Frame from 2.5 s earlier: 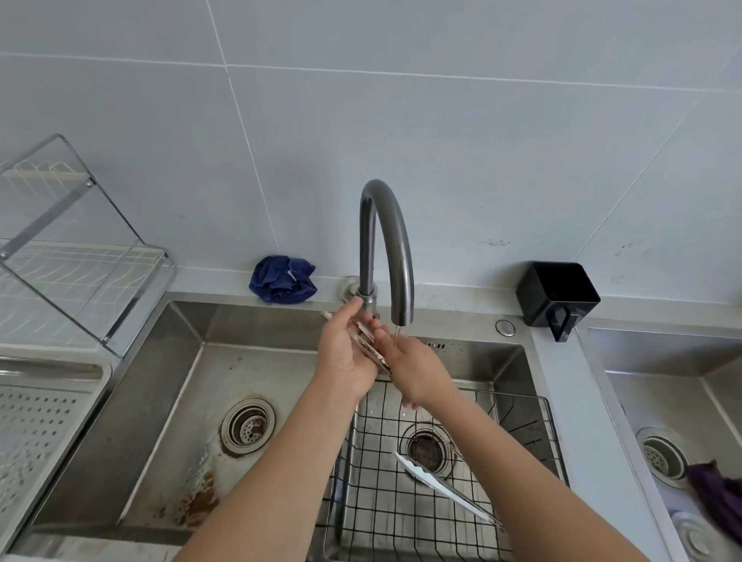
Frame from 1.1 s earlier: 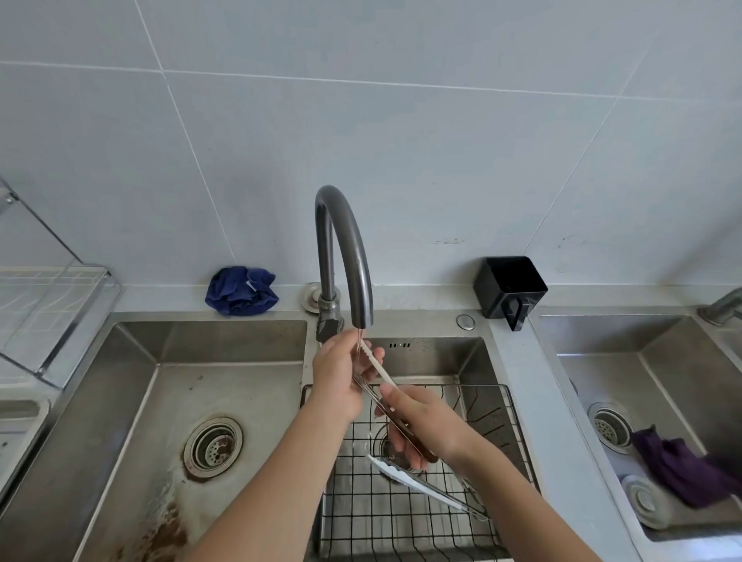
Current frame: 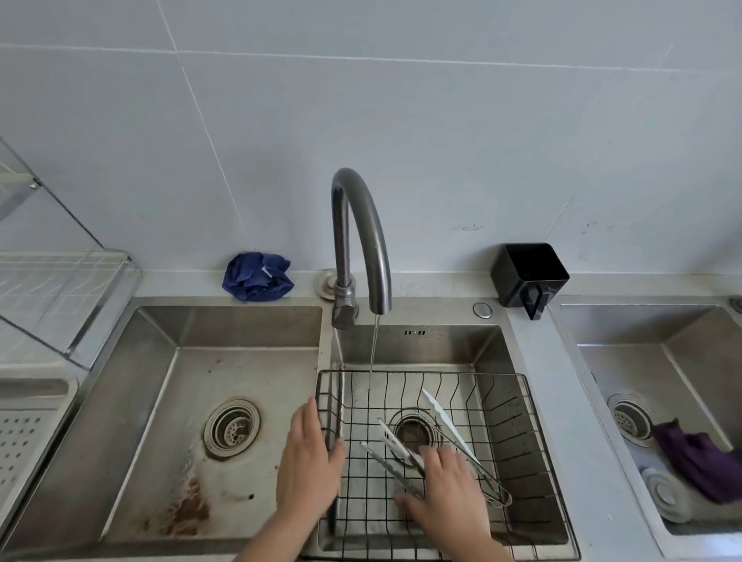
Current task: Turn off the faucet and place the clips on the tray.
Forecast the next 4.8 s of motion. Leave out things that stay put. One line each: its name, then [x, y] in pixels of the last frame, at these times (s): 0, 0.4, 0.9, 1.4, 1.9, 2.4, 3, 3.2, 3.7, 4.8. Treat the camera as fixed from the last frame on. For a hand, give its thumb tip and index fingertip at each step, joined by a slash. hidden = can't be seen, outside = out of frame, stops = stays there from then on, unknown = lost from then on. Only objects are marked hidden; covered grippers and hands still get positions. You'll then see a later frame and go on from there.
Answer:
thin steel tongs: [400, 463] [406, 480] [406, 480] [406, 480] [416, 487] [416, 484] [353, 442] [308, 432] [119, 457] outside
thin steel tongs: hidden hidden hidden hidden hidden [452, 434] [409, 417] [364, 418] [188, 424] outside
left hand: [342, 435]/[309, 396] [344, 454]/[316, 404] [341, 458]/[313, 405] [343, 465]/[317, 412] [392, 488]/[395, 471] [372, 531]/[392, 506] [313, 485]/[334, 462] [263, 485]/[286, 460] [0, 555]/[32, 525] outside
right hand: [392, 490]/[416, 452] [352, 328]/[360, 338] [339, 295]/[344, 303] [389, 342]/[391, 349] [454, 470]/[459, 445] [472, 445]/[472, 450] [428, 417]/[430, 428] [367, 431]/[385, 420] [162, 465]/[219, 413] outside

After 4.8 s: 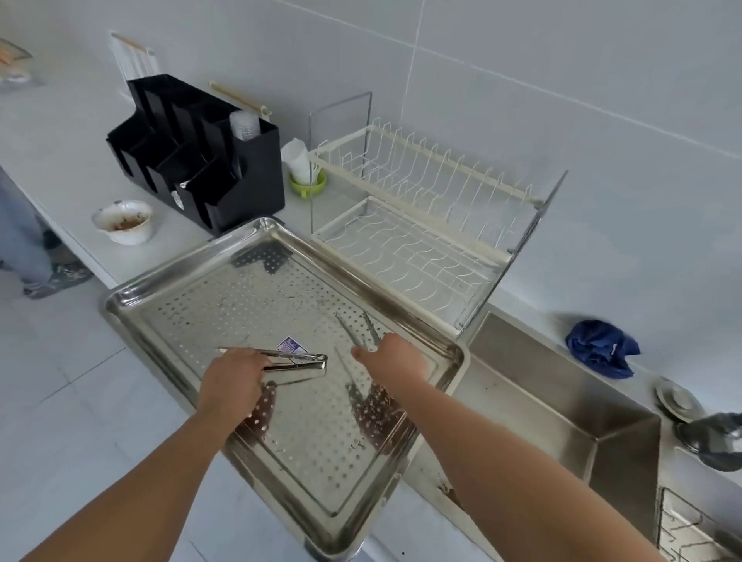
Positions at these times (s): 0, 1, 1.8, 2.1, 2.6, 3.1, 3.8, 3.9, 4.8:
thin steel tongs: [276, 359] [257, 352] [263, 343] stops
thin steel tongs: [362, 334] [331, 353] stops
white-tipped tongs: outside outside outside outside outside outside outside outside [437, 407]
left hand: [255, 372]/[265, 366] [320, 376]/[317, 345] [477, 434]/[478, 398] [564, 489]/[563, 451] outside/[655, 549] outside/[653, 550] outside/[644, 525] outside/[621, 505] [313, 446]/[298, 395]
right hand: [352, 348]/[377, 362] [369, 369]/[374, 354] [524, 454]/[532, 437] [622, 523]/[630, 507] outside outside outside outside [424, 444]/[463, 403]

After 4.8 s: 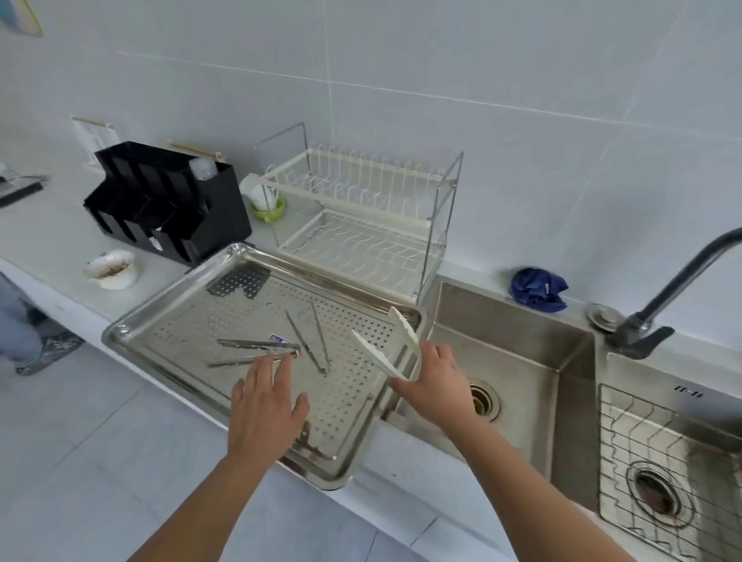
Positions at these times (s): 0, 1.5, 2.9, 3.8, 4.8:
thin steel tongs: [255, 351] [271, 377] [253, 338] [248, 339] [242, 335]
thin steel tongs: [312, 340] [306, 336] [287, 336] [262, 340] [258, 339]
white-tipped tongs: [397, 350] [354, 341] stops
left hand: [301, 400]/[283, 364] [237, 362]/[243, 362] [233, 332]/[234, 302] stops
right hand: [389, 377]/[417, 343] [309, 358]/[312, 362] [266, 345]/[296, 344] [241, 346]/[269, 347] [239, 349]/[264, 349]

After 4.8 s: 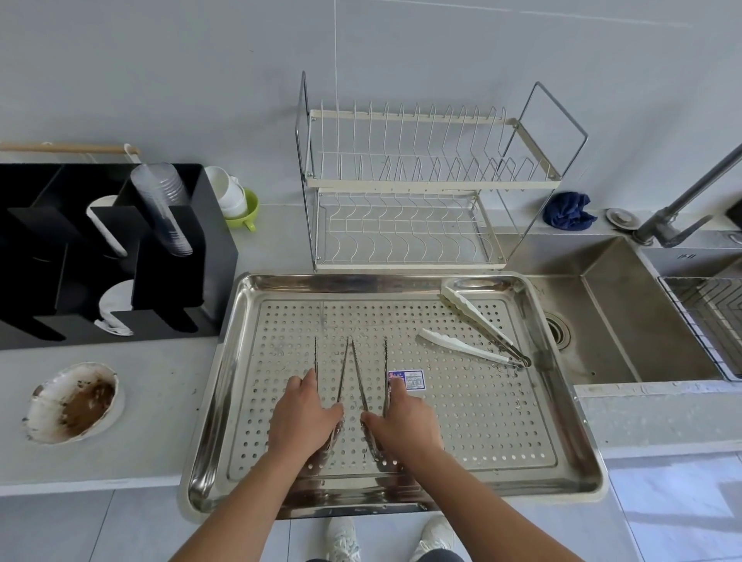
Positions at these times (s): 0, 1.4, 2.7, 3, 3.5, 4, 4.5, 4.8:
white-tipped tongs: [478, 336] [474, 336] [431, 392] stops
left hand: [342, 398]/[309, 362] [300, 385]/[292, 362] stops
right hand: [364, 410]/[390, 394] [481, 369]/[499, 332] [421, 419]/[453, 400] [417, 417]/[452, 394] [416, 414]/[456, 386] [416, 414]/[456, 385] [432, 401]/[459, 393] [409, 418]/[453, 395]

